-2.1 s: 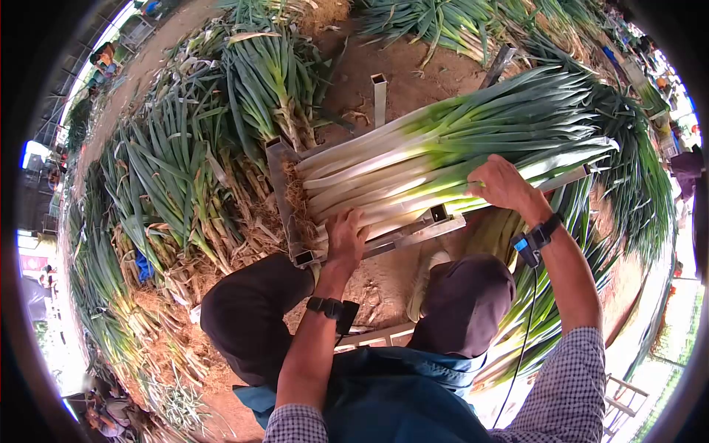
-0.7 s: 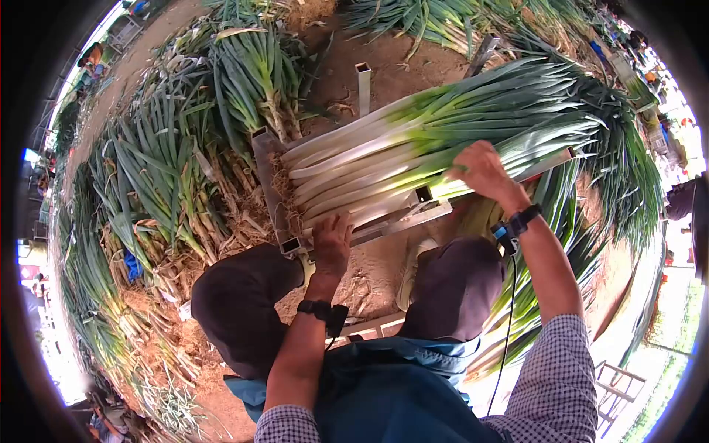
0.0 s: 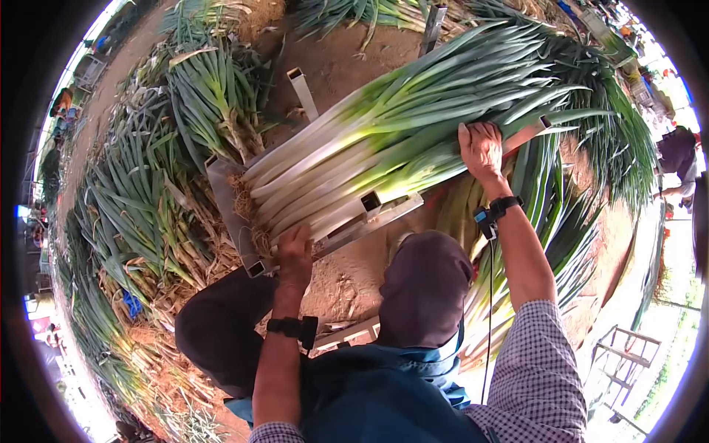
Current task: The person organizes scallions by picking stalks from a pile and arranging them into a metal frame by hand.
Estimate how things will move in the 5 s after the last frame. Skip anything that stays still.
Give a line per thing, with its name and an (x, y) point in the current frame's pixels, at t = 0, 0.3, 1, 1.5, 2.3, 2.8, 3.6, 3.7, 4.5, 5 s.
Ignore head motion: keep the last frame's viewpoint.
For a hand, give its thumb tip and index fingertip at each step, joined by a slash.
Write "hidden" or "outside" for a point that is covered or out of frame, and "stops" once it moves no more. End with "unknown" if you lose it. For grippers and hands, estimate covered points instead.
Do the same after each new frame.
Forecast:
scallion with curved white stalk: hidden hidden hidden hidden (518, 315) (515, 318) (550, 315) (562, 303) (562, 292) (571, 310)
left hand: (309, 241)/(309, 224) (310, 244)/(304, 226) (319, 244)/(299, 224) (305, 233)/(299, 218) (303, 214)/(290, 200) (306, 253)/(293, 242) (339, 277)/(335, 247) (382, 322)/(383, 285) (443, 370)/(425, 365) (476, 335)/(483, 312)
right hand: (463, 126)/(469, 133) (463, 128)/(466, 128) (458, 125)/(465, 128) (455, 123)/(467, 133) (480, 382)/(474, 383) (495, 333)/(499, 336) (547, 317)/(544, 313) (557, 304)/(554, 296) (575, 260)/(561, 254) (569, 307)/(568, 306)

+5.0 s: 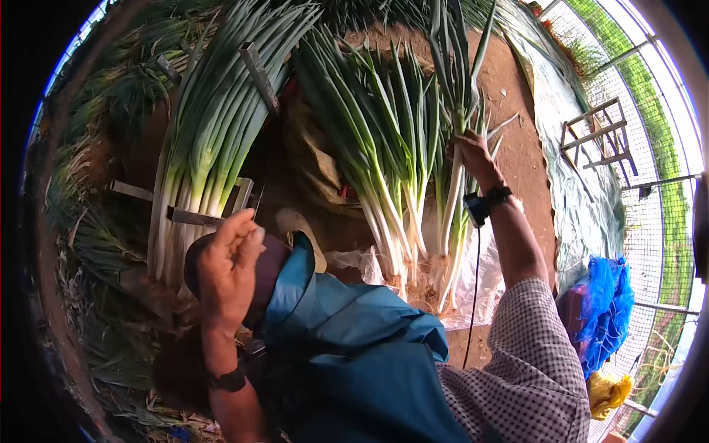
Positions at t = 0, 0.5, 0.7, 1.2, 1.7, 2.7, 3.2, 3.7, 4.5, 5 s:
scallion with curved white stalk: (460, 135) (444, 189) hidden hidden hidden hidden hidden hidden hidden hidden
long green-leaved scallion: (408, 184) (410, 185) (420, 175) (421, 182) (423, 185) hidden hidden hidden hidden hidden
thick straight scallion: hidden hidden hidden hidden hidden (356, 128) (298, 132) (276, 157) (124, 146) (192, 175)
left hand: (256, 233)/(251, 211) (194, 236)/(194, 221) (184, 235)/(185, 218) (174, 254)/(173, 237) (174, 283)/(173, 265) (224, 303)/(216, 284) (274, 304)/(262, 296) (212, 332)/(195, 318) (131, 296)/(119, 285) (219, 282)/(216, 277)
right hand: (452, 135)/(453, 134) (407, 207)/(416, 205) (420, 194)/(419, 196) (410, 214)/(419, 208) (430, 221)/(439, 225) (358, 149)/(347, 156) (313, 118)/(285, 126) (369, 66)/(306, 71) (153, 23)/(152, 37) (187, 83)/(193, 84)

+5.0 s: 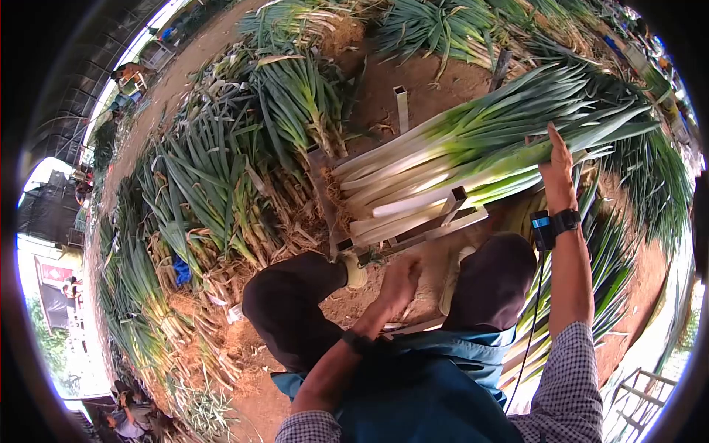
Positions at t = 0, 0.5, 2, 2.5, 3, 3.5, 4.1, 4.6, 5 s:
thick straight scallion: (482, 179) (500, 176) (471, 188) (480, 191) stops
left hand: (419, 266)/(418, 259) (393, 220)/(397, 215) (376, 221)/(383, 221) (372, 224)/(380, 224) (371, 224)/(377, 221) (368, 226)/(377, 223) (371, 225)/(377, 225) stops
right hand: (549, 127)/(548, 130) (531, 158)/(540, 130) (512, 162)/(511, 164) (513, 167)/(515, 170) (517, 164)/(514, 171) (540, 157)/(535, 166) (498, 190)/(496, 176) (492, 193)/(493, 180) (538, 148)/(537, 143)

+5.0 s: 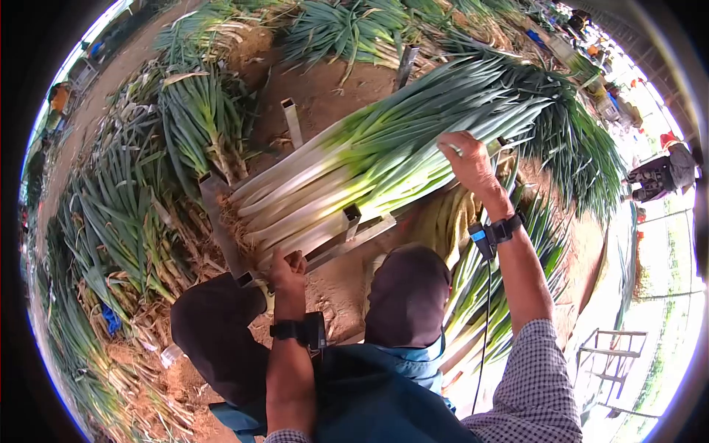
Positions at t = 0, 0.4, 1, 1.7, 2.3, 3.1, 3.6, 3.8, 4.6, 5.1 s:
left hand: (276, 247)/(285, 251) (275, 246)/(288, 253) (320, 236)/(307, 222) (323, 238)/(318, 233) (326, 237)/(322, 230) (295, 270)/(285, 249) (296, 269)/(282, 249) (297, 269)/(283, 250) (308, 230)/(298, 218) (303, 221)/(294, 225)
right hand: (442, 147)/(441, 141) (415, 170)/(413, 168) (409, 205)/(402, 210) (411, 166)/(410, 159) (405, 195)/(405, 183) (403, 195)/(403, 185) (365, 192)/(361, 180) (373, 199)/(368, 187) (364, 189)/(367, 177) (381, 189)/(376, 173)

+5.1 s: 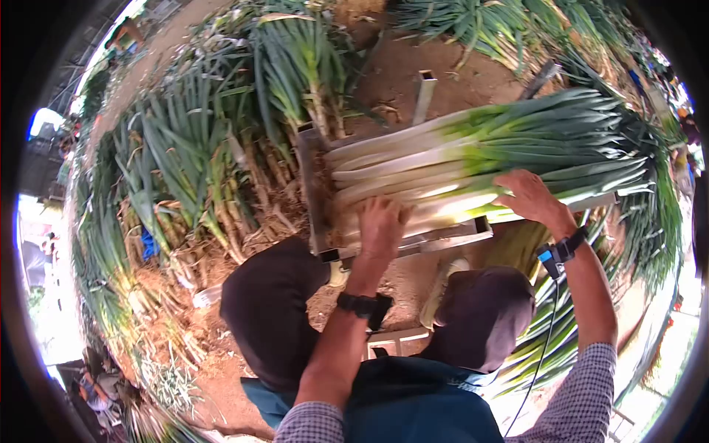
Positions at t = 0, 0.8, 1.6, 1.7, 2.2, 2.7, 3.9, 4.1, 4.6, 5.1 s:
scallion with curved white stalk: hidden hidden hidden hidden hidden hidden hidden hidden (520, 314) (587, 305)
left hand: (412, 210)/(401, 210) (391, 200)/(379, 184) (377, 206)/(367, 182) (379, 202)/(368, 182) (379, 204)/(364, 188) (391, 209)/(372, 189) (404, 201)/(392, 209) (398, 203)/(389, 210) stops
right hand: (499, 201)/(498, 182) (492, 198)/(495, 196) (526, 187)/(532, 189) (526, 187)/(532, 188) (475, 160)/(474, 144) (498, 181)/(496, 173) (524, 176)/(529, 176) (568, 207)/(570, 199) (508, 313)/(512, 320) (587, 306)/(595, 299)

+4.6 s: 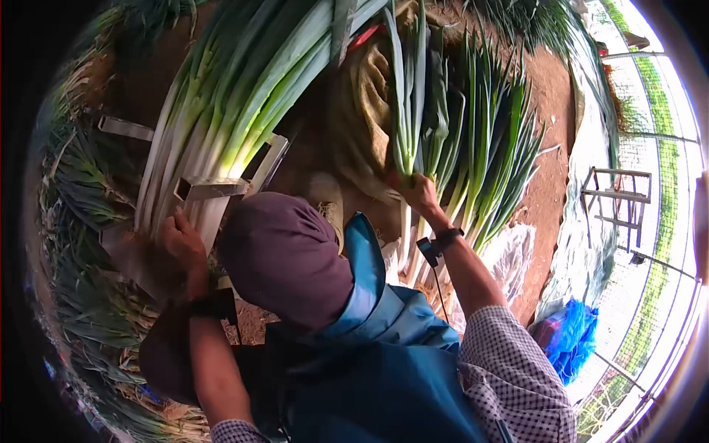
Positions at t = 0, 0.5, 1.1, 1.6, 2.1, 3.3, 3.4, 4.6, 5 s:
scallion with curved white stalk: (407, 172) (463, 107) (447, 31) hidden (173, 116) (191, 114) (195, 115) hidden hidden
right hand: (390, 182)/(406, 182) (462, 108)/(471, 92) (442, 41)/(441, 16) unknown

